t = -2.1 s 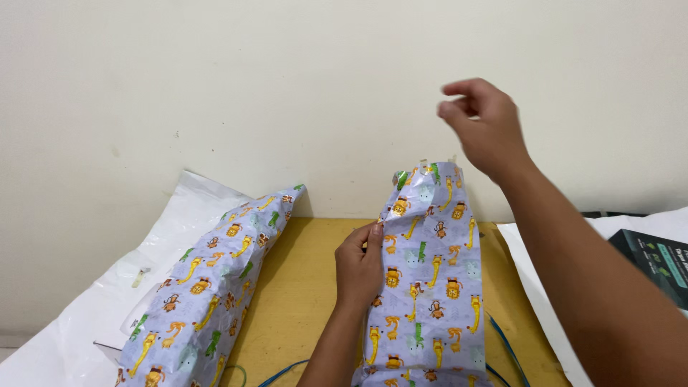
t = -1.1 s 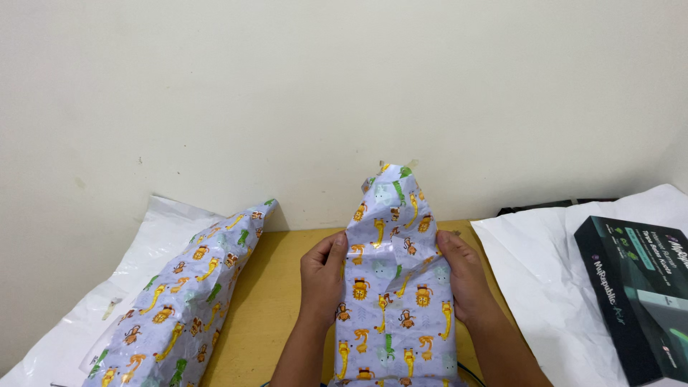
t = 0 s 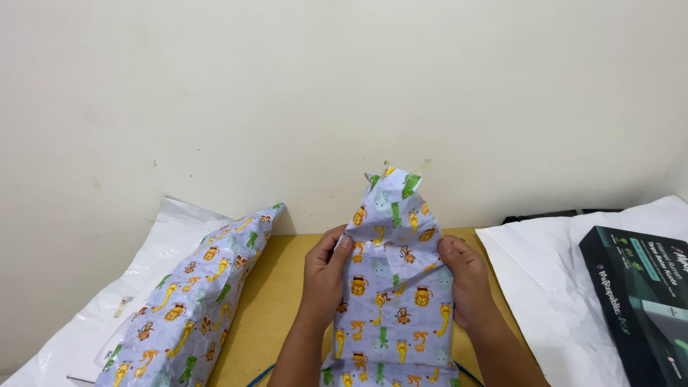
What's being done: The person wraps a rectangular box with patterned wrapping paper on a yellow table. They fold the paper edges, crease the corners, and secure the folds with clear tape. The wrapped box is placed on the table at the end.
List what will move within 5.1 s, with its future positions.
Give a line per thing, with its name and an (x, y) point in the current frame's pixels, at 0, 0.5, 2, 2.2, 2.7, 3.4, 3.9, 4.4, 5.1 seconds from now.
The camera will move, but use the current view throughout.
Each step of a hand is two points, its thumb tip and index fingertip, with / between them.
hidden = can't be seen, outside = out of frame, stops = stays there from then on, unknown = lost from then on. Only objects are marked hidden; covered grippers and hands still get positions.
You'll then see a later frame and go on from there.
box partly wrapped in lavender animal-print paper: (393, 285) (400, 273) (405, 301) (405, 301) (408, 308) (411, 308) (421, 304) (425, 297) (413, 285)
left hand: (349, 239)/(362, 229) (355, 234)/(361, 210) (374, 282)/(378, 254) (376, 280)/(380, 255) (381, 277)/(384, 254) (382, 279)/(383, 260) (389, 279)/(388, 262) (398, 277)/(389, 233) (380, 260)/(372, 232)
right hand: (444, 242)/(427, 246) (442, 272)/(435, 251) (425, 239)/(399, 238) (430, 252)/(397, 252) (436, 274)/(403, 273) (408, 284)/(424, 260) (406, 285)/(398, 229) (425, 243)/(429, 239) (461, 174)/(456, 161)

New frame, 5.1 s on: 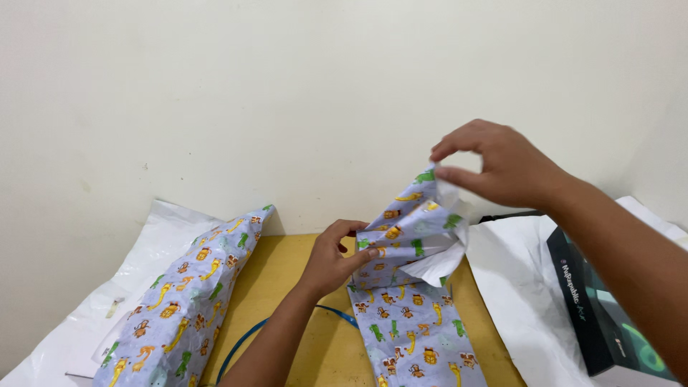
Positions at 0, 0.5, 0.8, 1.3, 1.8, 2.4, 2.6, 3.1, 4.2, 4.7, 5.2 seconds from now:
box partly wrapped in lavender animal-print paper: (406, 275) (382, 267) (383, 271) (386, 271) (384, 270) (388, 278) (384, 281) (387, 278) stops
left hand: (376, 254)/(368, 228) (336, 236)/(338, 219) (341, 240)/(343, 223) (369, 258)/(343, 212) (374, 239)/(341, 208) (377, 243)/(344, 217) stops
right hand: (449, 174)/(444, 162) (430, 241)/(424, 229) (421, 242)/(415, 227) (425, 233)/(426, 227) (423, 238)/(427, 227) (438, 214)/(422, 199) (434, 209)/(431, 193) (443, 175)/(440, 172) (424, 218)/(430, 204) (417, 238)/(418, 221) (430, 227)/(422, 226)

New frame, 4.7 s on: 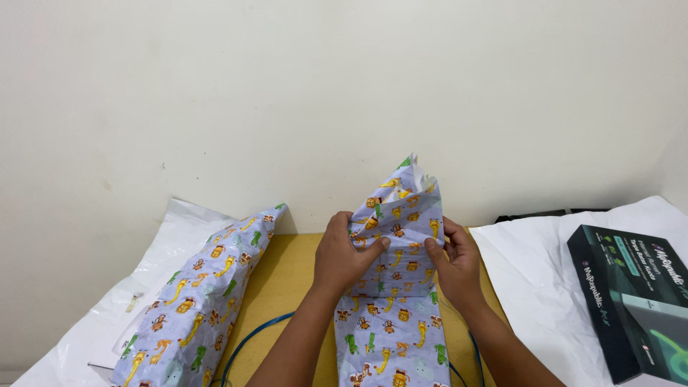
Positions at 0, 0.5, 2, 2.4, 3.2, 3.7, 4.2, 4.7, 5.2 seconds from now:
box partly wrapped in lavender animal-print paper: (394, 275) (395, 275) (398, 275) (399, 277) (399, 284) (389, 292) (375, 297) stops
left hand: (387, 241)/(352, 219) (387, 242)/(352, 221) (380, 242)/(371, 240) (381, 232)/(372, 237) (389, 229)/(378, 227) (381, 231)/(376, 227) (357, 247)/(362, 237) stops
right hand: (428, 240)/(429, 222) (442, 228)/(433, 227) (437, 224)/(424, 222) (426, 229)/(417, 219) (421, 236)/(424, 228) (434, 245)/(423, 245) (406, 308)/(414, 268) (412, 259)/(404, 251) (412, 250)/(413, 252)

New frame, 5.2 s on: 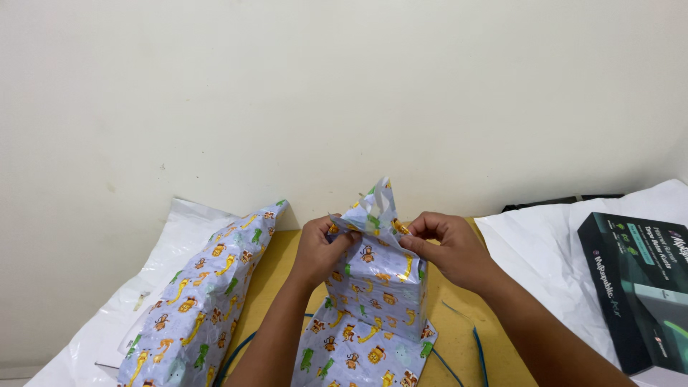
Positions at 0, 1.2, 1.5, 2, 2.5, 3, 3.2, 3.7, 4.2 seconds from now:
right hand: (407, 243)/(408, 245) (429, 210)/(412, 180) (417, 260)/(409, 229) (413, 249)/(414, 242) (408, 254)/(410, 226) (417, 250)/(414, 240) (419, 250)/(421, 248) (425, 242)/(420, 233) (431, 234)/(436, 231)

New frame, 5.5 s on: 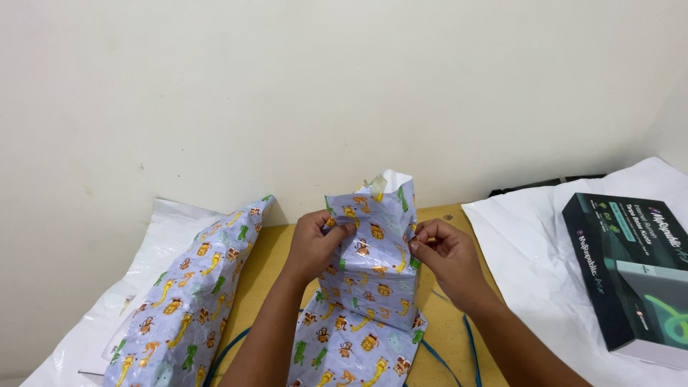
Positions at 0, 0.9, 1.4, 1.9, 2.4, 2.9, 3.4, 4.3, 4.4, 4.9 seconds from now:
box partly wrapped in lavender animal-print paper: (368, 286) (370, 286) (369, 281) (368, 282) (369, 281) (369, 278) (369, 278) (368, 280) (369, 280) (375, 271)
right hand: (412, 246)/(418, 245) (407, 270)/(413, 249) (405, 265)/(415, 254) (403, 264)/(410, 246) (420, 234)/(417, 234) (425, 237)/(421, 234) (418, 236)/(418, 237) (413, 266)/(410, 249) (401, 266)/(409, 248) (406, 234)/(407, 227)

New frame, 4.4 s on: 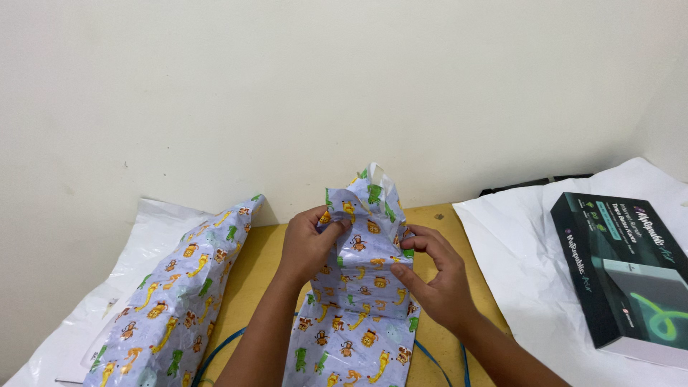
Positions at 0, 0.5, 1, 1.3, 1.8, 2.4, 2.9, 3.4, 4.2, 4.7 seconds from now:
box partly wrapped in lavender animal-print paper: (362, 279) (368, 270) (374, 267) (369, 270) (373, 269) (368, 260) (370, 256) (370, 263) (370, 263) (367, 267)
left hand: (344, 223)/(349, 223) (348, 218)/(342, 222) (354, 221)/(338, 236) (378, 245)/(342, 225) (359, 227)/(346, 232) (359, 216)/(365, 209) (359, 221)/(360, 219) (360, 230)/(358, 229) (353, 230)/(353, 228) (349, 230)/(347, 231)
right hand: (394, 265)/(403, 247) (400, 233)/(400, 226) (398, 225)/(397, 227) (398, 219)/(397, 218) (401, 227)/(396, 219) (397, 222)/(394, 210) (412, 198)/(402, 191) (404, 192)/(384, 184) (396, 211)/(391, 206) (403, 225)/(401, 224)

